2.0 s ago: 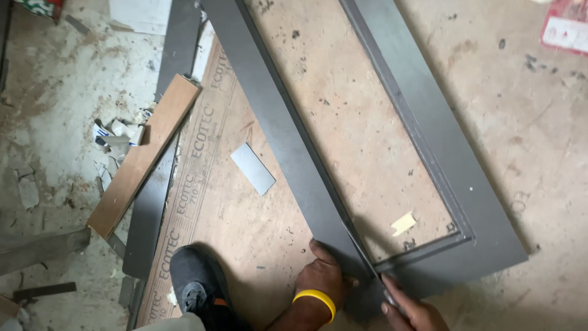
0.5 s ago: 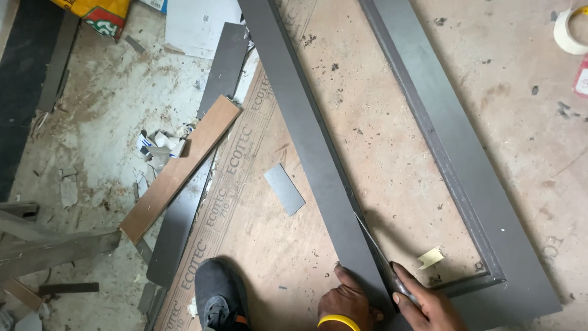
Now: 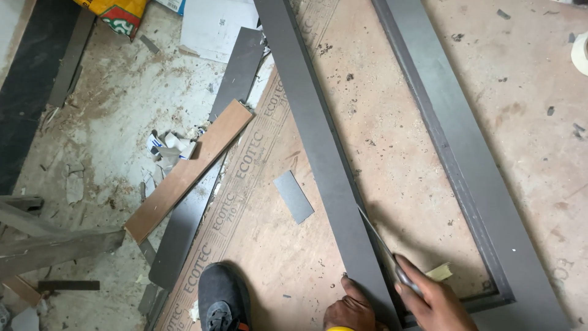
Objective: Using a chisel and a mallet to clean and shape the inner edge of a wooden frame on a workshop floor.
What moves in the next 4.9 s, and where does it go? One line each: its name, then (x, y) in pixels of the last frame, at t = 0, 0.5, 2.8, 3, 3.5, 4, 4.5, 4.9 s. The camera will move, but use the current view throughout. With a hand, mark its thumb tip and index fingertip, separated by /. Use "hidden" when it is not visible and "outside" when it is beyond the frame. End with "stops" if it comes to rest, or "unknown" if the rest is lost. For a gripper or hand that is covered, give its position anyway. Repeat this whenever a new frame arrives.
chisel with white handle: (393, 259) (433, 274) outside outside (393, 262) (399, 245) (385, 236) (385, 220)
grey rectangular wooden frame: hidden (455, 109) (468, 132) (468, 128) (463, 120) (456, 102) (447, 101) (451, 100)
right hand: (390, 273)/(391, 240) (432, 310)/(434, 284) outside/(414, 329) outside/(412, 314) (404, 300)/(401, 266) (407, 277)/(400, 243) (393, 268)/(390, 237) (390, 252)/(389, 218)

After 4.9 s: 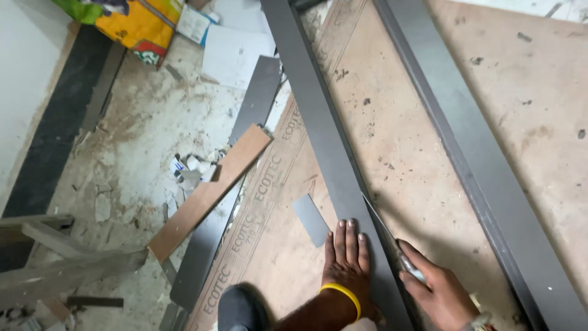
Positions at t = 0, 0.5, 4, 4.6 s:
grey rectangular wooden frame: (470, 129) (461, 131) (461, 126) (459, 133)
left hand: (382, 319)/(355, 231) (378, 322)/(354, 234) (369, 225)/(362, 233) (369, 219)/(362, 228)
right hand: (401, 278)/(401, 243) (411, 296)/(407, 259) unknown

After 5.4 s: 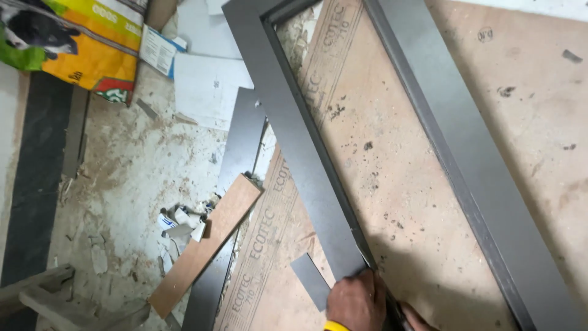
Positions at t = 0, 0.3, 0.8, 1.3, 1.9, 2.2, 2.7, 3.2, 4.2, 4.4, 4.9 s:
chisel with white handle: (391, 300) (389, 292) (441, 320) outside (408, 314) (397, 309) (472, 288) outside outside outside outside
grey rectangular wooden frame: (469, 161) (477, 159) (474, 172) (496, 184) (506, 190) (498, 178) (492, 177) (501, 217) (530, 138) (549, 144) (549, 154)
left hand: (375, 276)/(367, 286) (374, 267)/(367, 279) (341, 259)/(354, 240) (360, 270)/(363, 264) (363, 272)/(350, 210) (372, 303)/(329, 215) (376, 303)/(346, 221) (355, 320)/(369, 292) outside outside outside
right hand: (395, 314)/(394, 280) (391, 308)/(391, 277) outside/(437, 319) outside outside/(419, 316) outside/(403, 306) (460, 319)/(467, 296) outside outside outside outside

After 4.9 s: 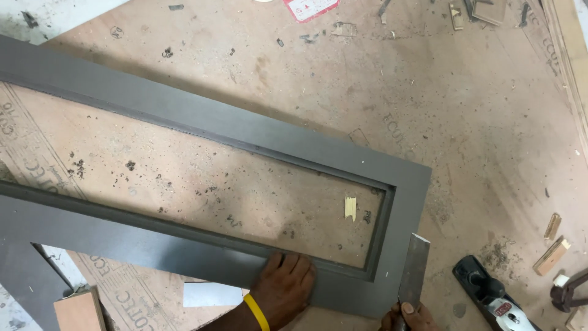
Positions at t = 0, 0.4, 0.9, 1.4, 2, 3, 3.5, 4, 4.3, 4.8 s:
chisel with white handle: (411, 290) (361, 304) (266, 290) (274, 275) (315, 268) (318, 271) (347, 276) (352, 281) (379, 286) (469, 294)
grey rectangular wooden frame: (167, 104) (155, 108) (191, 117) stops
left hand: (305, 303)/(308, 270) (315, 302)/(316, 276) (235, 310)/(252, 283) (250, 279)/(268, 265) (302, 269)/(316, 261) (307, 284)/(326, 266) (329, 276)/(344, 267) (329, 286)/(348, 271) (342, 298)/(347, 277) (377, 318)/(384, 296)
right hand: (405, 299)/(399, 302) (349, 307)/(355, 301) (291, 281)/(277, 298) (297, 274)/(290, 294) (333, 270)/(326, 289) (342, 270)/(336, 288) (360, 278)/(354, 294) (364, 278)/(351, 286) (401, 272)/(383, 266) (497, 273)/(484, 269)

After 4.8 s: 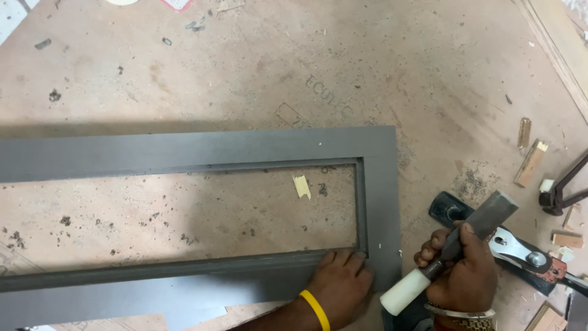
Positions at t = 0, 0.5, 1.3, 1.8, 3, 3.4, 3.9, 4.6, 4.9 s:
chisel with white handle: (447, 256) (442, 227) (425, 210) (393, 197) (411, 158) (398, 250) (384, 266) (397, 262) (404, 266)
grey rectangular wooden frame: (96, 155) (96, 155) (93, 123) (90, 117) (166, 113) (171, 100) (159, 108) (160, 111) (155, 120)
left hand: (362, 298)/(366, 274) (359, 295)/(357, 273) (267, 152)/(260, 104) (260, 129)/(252, 87) (313, 118)/(318, 71) (358, 119)/(355, 73) (351, 124)/(349, 80) (350, 127)/(349, 84) (347, 128)/(346, 87)
right hand: (473, 228)/(460, 226) (438, 214)/(428, 207) (418, 229)/(415, 226) (390, 209)/(402, 203) (397, 183)/(408, 187) (395, 276)/(405, 258) (381, 298)/(391, 276) (395, 291)/(403, 273) (401, 287)/(410, 266)

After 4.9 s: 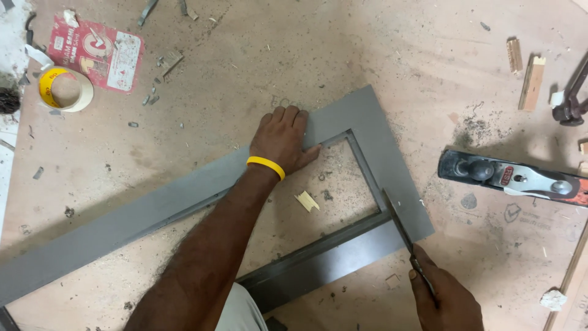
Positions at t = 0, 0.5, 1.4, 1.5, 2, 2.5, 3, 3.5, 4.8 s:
chisel with white handle: (410, 248) (404, 247) (395, 242) (394, 240) (385, 240) (381, 219) (380, 214) (376, 208) (378, 197)
grey rectangular wooden frame: (164, 203) (159, 196) (154, 194) (156, 196) (144, 197) (149, 205) (144, 203) (142, 210) (140, 207)
right hand: (411, 269)/(416, 246) (412, 274)/(415, 254) (397, 262)/(403, 243) (396, 265)/(403, 247) (387, 262)/(392, 242) (382, 244)/(388, 224) (380, 234)/(386, 214) (376, 233)/(382, 214) (379, 224)/(385, 205)

